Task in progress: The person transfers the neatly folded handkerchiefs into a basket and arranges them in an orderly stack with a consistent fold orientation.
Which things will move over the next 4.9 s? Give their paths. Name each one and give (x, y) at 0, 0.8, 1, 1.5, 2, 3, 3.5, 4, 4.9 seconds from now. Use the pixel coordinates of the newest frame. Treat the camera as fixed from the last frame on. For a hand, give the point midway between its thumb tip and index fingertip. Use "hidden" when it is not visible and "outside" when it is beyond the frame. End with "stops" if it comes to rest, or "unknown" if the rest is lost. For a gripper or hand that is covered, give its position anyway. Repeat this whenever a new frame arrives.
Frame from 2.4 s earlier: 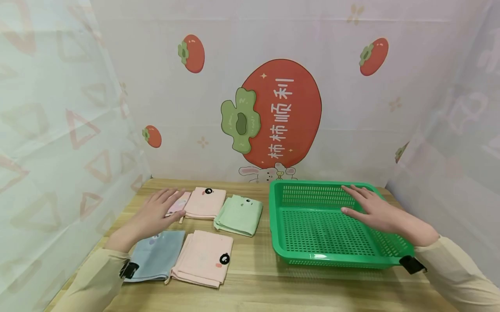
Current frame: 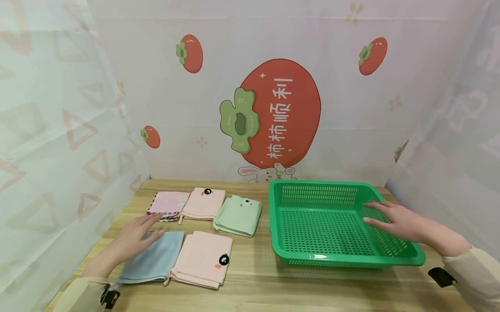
left hand: (161, 224) (156, 230) (155, 230) (152, 232) (148, 233) stops

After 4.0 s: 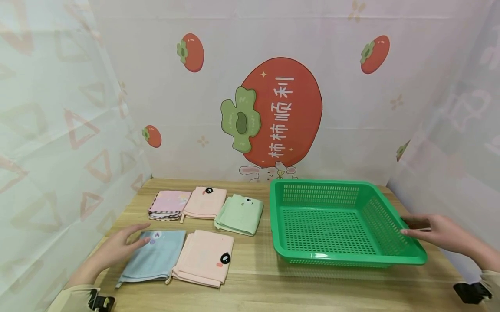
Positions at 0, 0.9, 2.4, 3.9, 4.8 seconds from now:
left hand: (148, 232) (148, 233) (149, 239) (143, 244) (144, 248)

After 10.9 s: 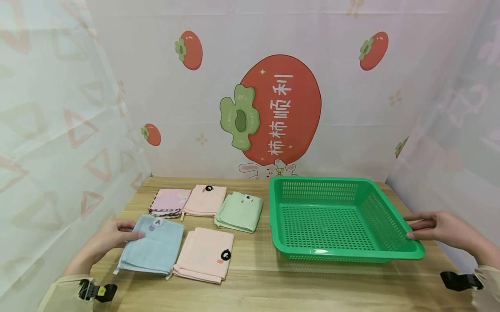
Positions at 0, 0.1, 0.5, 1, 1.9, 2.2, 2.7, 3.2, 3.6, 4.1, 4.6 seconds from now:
folded light blue handkerchief: (152, 245) (152, 245) (151, 240) (154, 236) (162, 229) (165, 228) (171, 226) (176, 221) (182, 218) (187, 216) (194, 213)
left hand: (142, 235) (142, 234) (142, 230) (144, 225) (151, 219) (154, 218) (159, 215) (165, 211) (172, 210) (177, 208) (183, 204)

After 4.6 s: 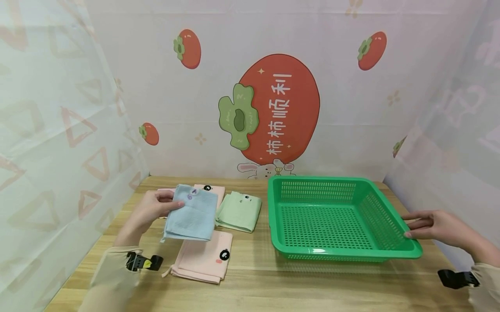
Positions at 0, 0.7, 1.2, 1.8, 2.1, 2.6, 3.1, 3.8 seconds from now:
folded light blue handkerchief: (192, 212) (202, 208) (210, 206) (221, 203) (223, 202) (232, 199) (237, 197) (244, 194)
left hand: (182, 204) (192, 199) (199, 196) (210, 193) (213, 191) (222, 188) (226, 187) (233, 184)

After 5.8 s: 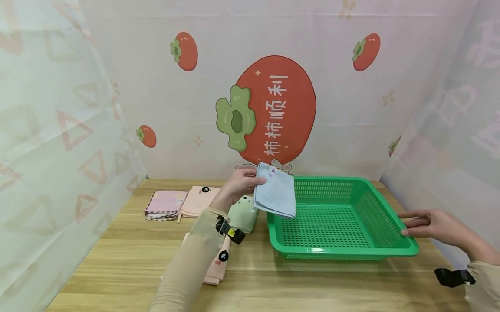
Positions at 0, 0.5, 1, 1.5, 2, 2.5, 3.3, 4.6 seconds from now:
folded light blue handkerchief: (276, 190) (283, 190) (291, 189) (297, 189) (307, 189) (312, 191) (318, 199) (329, 211)
left hand: (266, 180) (273, 178) (282, 178) (289, 177) (298, 178) (305, 181) (312, 189) (324, 201)

